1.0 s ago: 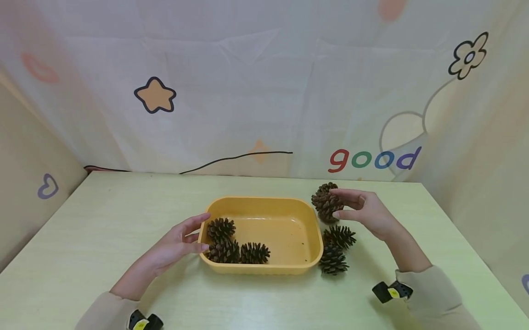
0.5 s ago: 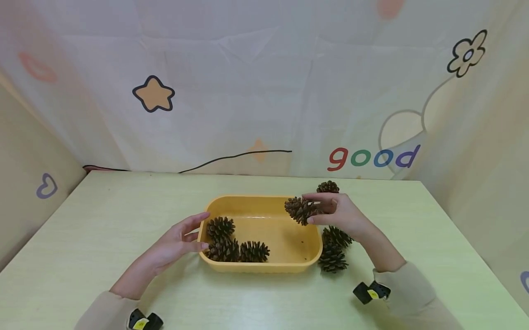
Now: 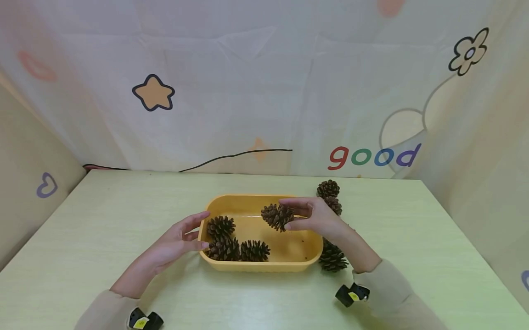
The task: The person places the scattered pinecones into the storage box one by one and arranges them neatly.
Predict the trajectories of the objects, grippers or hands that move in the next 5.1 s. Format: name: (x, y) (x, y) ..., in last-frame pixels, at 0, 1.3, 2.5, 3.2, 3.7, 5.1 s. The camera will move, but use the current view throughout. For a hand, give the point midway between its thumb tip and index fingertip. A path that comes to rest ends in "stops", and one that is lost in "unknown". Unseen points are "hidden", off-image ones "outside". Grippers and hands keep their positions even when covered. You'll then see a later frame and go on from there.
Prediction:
brown pinecone: (277, 216) (254, 228) stops
right hand: (284, 211) (261, 221) (261, 220) (280, 214) (306, 216) (336, 243)

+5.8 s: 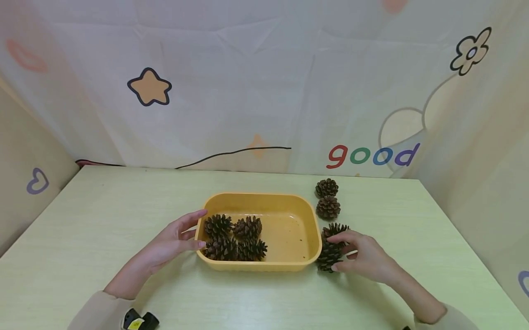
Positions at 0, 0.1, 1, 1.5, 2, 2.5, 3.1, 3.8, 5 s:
dark pinecone: (331, 257) (332, 257) (334, 263) (341, 255) (344, 246) (319, 233) (292, 234) (283, 242) (283, 250)
right hand: (328, 247) (329, 249) (327, 253) (339, 247) (344, 237) (321, 226) (295, 227) (284, 236) (288, 240)

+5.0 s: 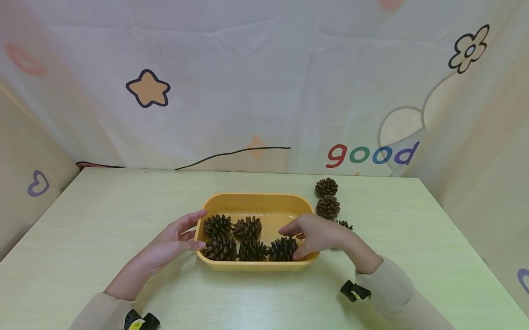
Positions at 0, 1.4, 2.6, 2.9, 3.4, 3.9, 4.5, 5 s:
right hand: (288, 240) (342, 220) (336, 225) (336, 226) (338, 227) (343, 226) (344, 224) (332, 219)

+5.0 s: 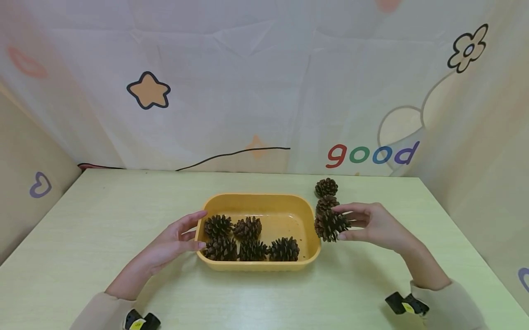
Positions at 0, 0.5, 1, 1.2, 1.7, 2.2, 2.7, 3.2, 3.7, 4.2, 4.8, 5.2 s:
spiky pinecone: (331, 225) (310, 220) (291, 218) (286, 217) (279, 220) (279, 225) (276, 230) stops
right hand: (332, 219) (313, 214) (295, 213) (291, 213) (283, 215) (280, 219) (278, 223) (277, 224) (281, 218) (301, 206) (328, 195) (334, 194)

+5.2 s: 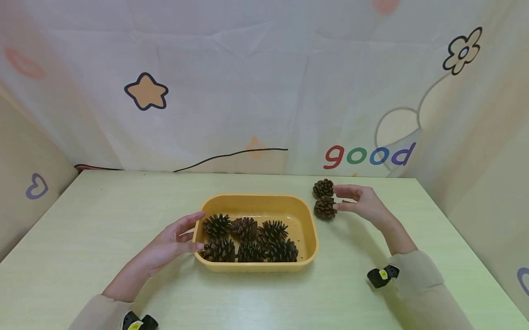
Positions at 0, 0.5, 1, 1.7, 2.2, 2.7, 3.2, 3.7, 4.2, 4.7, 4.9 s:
round brown pinecone: (326, 208) (326, 208) (325, 208) (327, 209) (330, 207) (329, 205) (314, 209) (296, 209) (287, 208) (287, 210) (289, 212)
right hand: (331, 194) (326, 196) (323, 199) (325, 200) (329, 199) (330, 197) (316, 200) (299, 201) (287, 201) (286, 204) (286, 205)

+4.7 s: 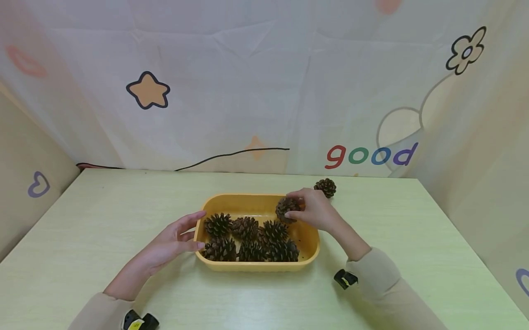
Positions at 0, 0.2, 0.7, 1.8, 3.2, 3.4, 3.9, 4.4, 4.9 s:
right hand: (287, 204) (287, 205) (287, 207) (302, 201) (332, 181) (329, 181) (323, 184) stops

